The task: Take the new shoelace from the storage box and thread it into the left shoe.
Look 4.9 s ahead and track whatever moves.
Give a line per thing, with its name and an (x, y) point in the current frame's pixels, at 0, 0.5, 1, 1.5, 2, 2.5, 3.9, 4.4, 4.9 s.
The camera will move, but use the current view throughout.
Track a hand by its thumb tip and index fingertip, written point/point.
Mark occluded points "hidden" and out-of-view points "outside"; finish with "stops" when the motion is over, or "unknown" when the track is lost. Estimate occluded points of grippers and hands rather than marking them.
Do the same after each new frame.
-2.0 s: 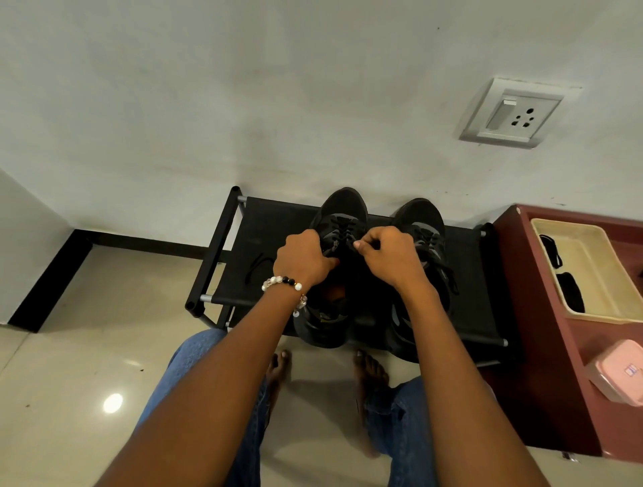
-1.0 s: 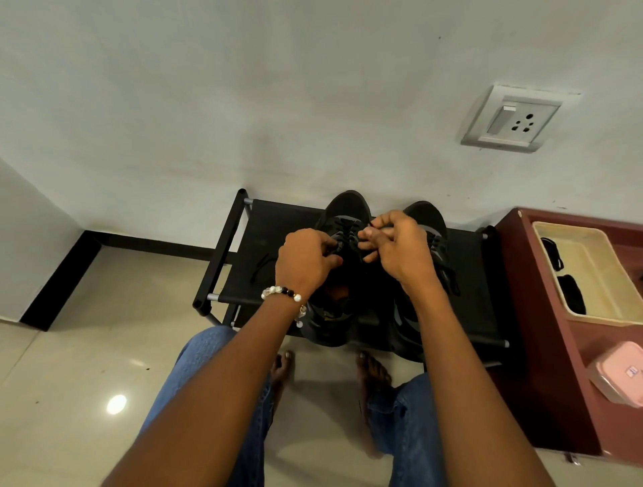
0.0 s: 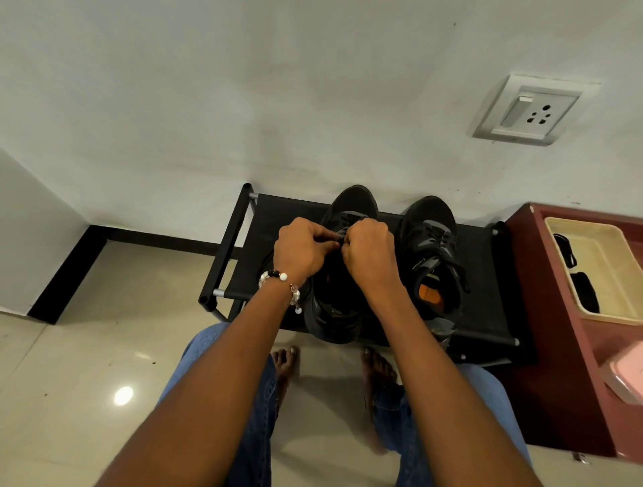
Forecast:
black shoelace: (342, 237) (340, 237) (337, 237) (340, 234) (343, 234) (339, 234) (334, 221) (341, 213) (337, 201)
left hand: (335, 240)/(335, 232) (333, 244)/(329, 222) (330, 240)/(332, 217) (332, 234)/(337, 232) (337, 233)/(341, 232) (334, 233)/(333, 241) (313, 180)/(319, 196) (349, 195)/(350, 192) (328, 164)/(335, 173)
right hand: (347, 232)/(350, 236) (344, 236)/(346, 238) (336, 246)/(338, 239) (345, 244)/(355, 225) (342, 247)/(355, 227) (338, 249)/(353, 223) (349, 249)/(358, 235) (356, 259)/(378, 254) (354, 256)/(376, 255)

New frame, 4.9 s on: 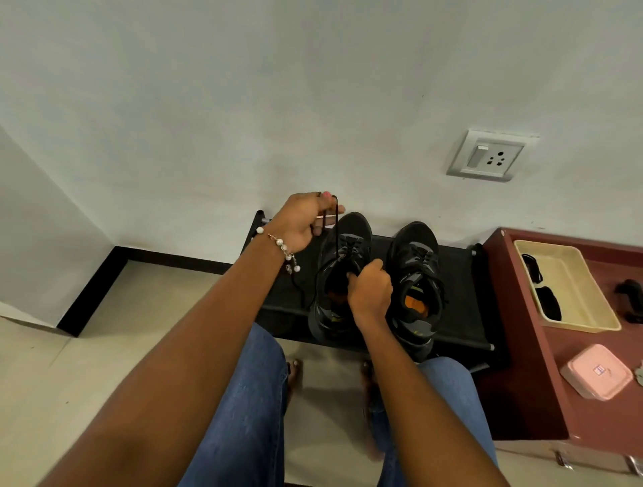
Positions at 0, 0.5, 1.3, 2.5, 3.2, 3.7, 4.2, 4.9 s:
black shoelace: (336, 226) (342, 170) (348, 160) (339, 258) (337, 247) (345, 202) (346, 213) (339, 225)
left hand: (329, 197)/(334, 204) (342, 86)/(350, 91) (343, 59)/(349, 62) (332, 262)/(332, 261) (327, 230)/(325, 243) (347, 159)/(358, 163) (320, 191)/(324, 182) (312, 213)/(311, 202)
right hand: (350, 270)/(369, 270) (317, 284)/(368, 268) (318, 286)/(358, 273) (318, 281)/(367, 266) (350, 280)/(355, 283) (312, 217)/(313, 217) (374, 220)/(369, 226) (368, 242)/(358, 237)

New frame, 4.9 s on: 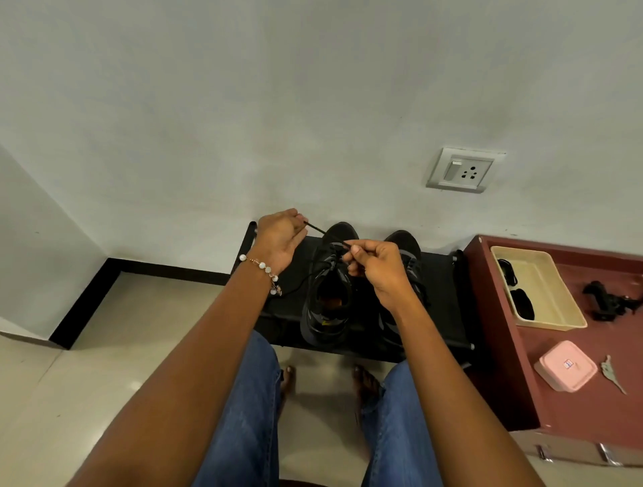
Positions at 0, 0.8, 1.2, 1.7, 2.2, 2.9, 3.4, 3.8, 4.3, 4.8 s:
black shoelace: (328, 235) (336, 259) (338, 262) (340, 272) (343, 273) (345, 274) (358, 261) (348, 270) (374, 218) (379, 199)
left hand: (302, 225)/(302, 214) (328, 263)/(328, 245) (332, 262)/(334, 257) (334, 271)/(332, 268) (337, 270)/(335, 272) (343, 276)/(339, 275) (342, 284)/(335, 269) (333, 279)/(324, 265) (359, 302)/(318, 272) (348, 298)/(324, 266)
right hand: (354, 250)/(345, 246) (347, 265)/(339, 258) (343, 265)/(347, 262) (342, 277)/(341, 273) (347, 276)/(345, 270) (349, 267)/(345, 270) (388, 248)/(379, 247) (354, 268)/(356, 274) (397, 179)/(388, 181) (404, 132)/(392, 135)

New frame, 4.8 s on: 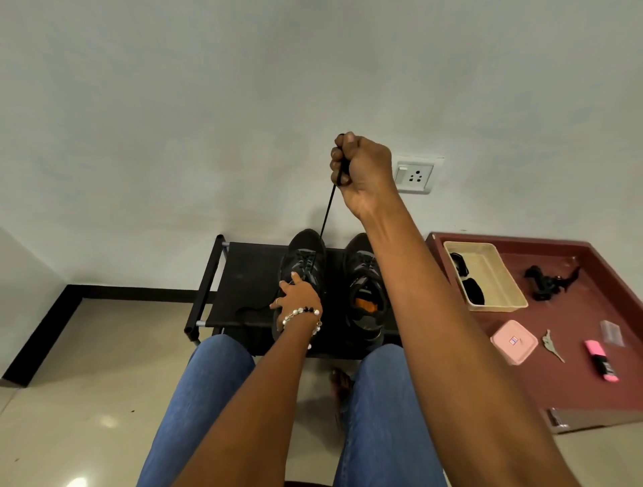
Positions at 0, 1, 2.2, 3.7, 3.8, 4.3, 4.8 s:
black shoelace: (331, 203) (306, 270) (303, 275) (310, 159) (311, 155) stops
left hand: (315, 299)/(291, 271) (288, 270)/(290, 266) (289, 268)/(285, 282) (319, 68)/(313, 70) (321, 72)/(314, 66) (324, 84)/(305, 44) (325, 75)/(320, 62)
right hand: (347, 142)/(336, 146) (322, 275)/(329, 276) (316, 275)/(326, 287) (323, 69)/(325, 65) (322, 64)/(327, 64) (318, 48)/(323, 52) (318, 46)/(320, 48)

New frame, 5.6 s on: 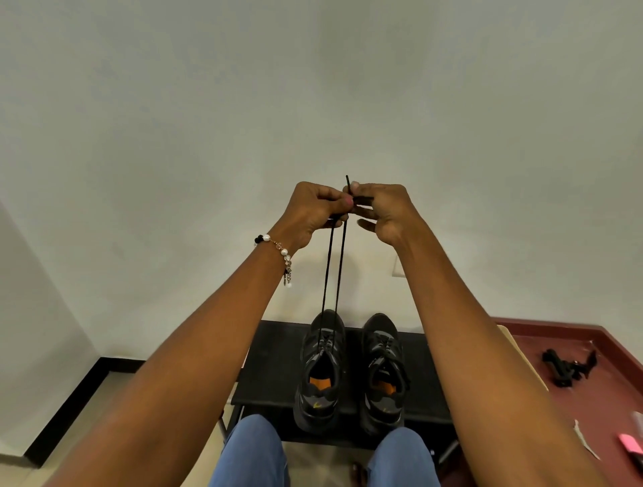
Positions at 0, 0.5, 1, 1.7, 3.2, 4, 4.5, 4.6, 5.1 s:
black shoelace: (336, 256) (337, 258) (337, 258) (335, 257) (328, 288) (325, 344) (323, 352) stops
left hand: (349, 204)/(350, 204) (341, 204)/(331, 187) (344, 205)/(331, 174) (347, 200)/(341, 204) (288, 275)/(294, 280) (292, 342)/(288, 350) (282, 348)/(282, 346) (281, 352)/(280, 348) (287, 346)/(279, 361)
right hand: (353, 189)/(347, 191) (339, 222)/(362, 184) (354, 217)/(340, 222) (351, 214)/(352, 205) (380, 283)/(380, 286) (370, 334)/(368, 347) (375, 338)/(369, 343) (374, 341)/(370, 344) (341, 349)/(358, 362)

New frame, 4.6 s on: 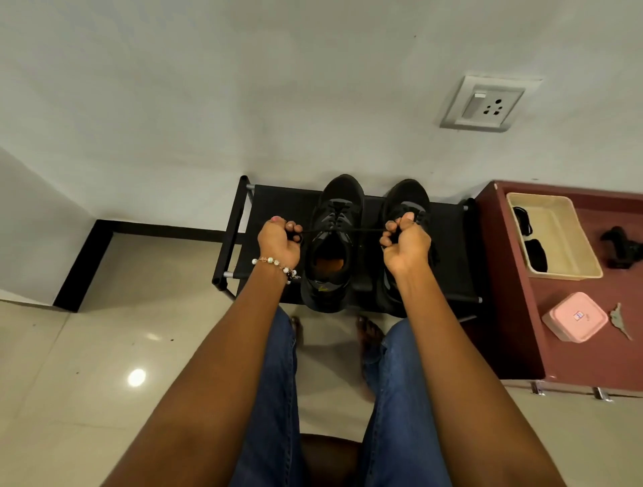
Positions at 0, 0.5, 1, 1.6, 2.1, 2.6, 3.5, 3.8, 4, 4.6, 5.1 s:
black shoelace: (336, 229) (337, 228) (340, 230) (337, 233) (340, 218) (345, 212) (340, 212) (341, 212) (344, 212) (342, 219) (340, 217)
left hand: (284, 228)/(283, 224) (292, 221)/(283, 238) (327, 231)/(327, 226) (317, 227)/(316, 230) (317, 194)/(328, 201) (336, 211)/(341, 201) (343, 207)/(343, 206) (340, 206)/(341, 207) (343, 210)/(341, 206) (338, 212)/(330, 213) (337, 204)/(334, 219)
right hand: (403, 217)/(399, 222) (360, 227)/(381, 244) (355, 240)/(366, 228) (359, 236)/(356, 238) (368, 199)/(360, 208) (354, 212)/(353, 202) (349, 216)/(337, 199) (344, 213)/(342, 202) (352, 205)/(350, 203) (344, 219)/(347, 203) (334, 227)/(338, 206)

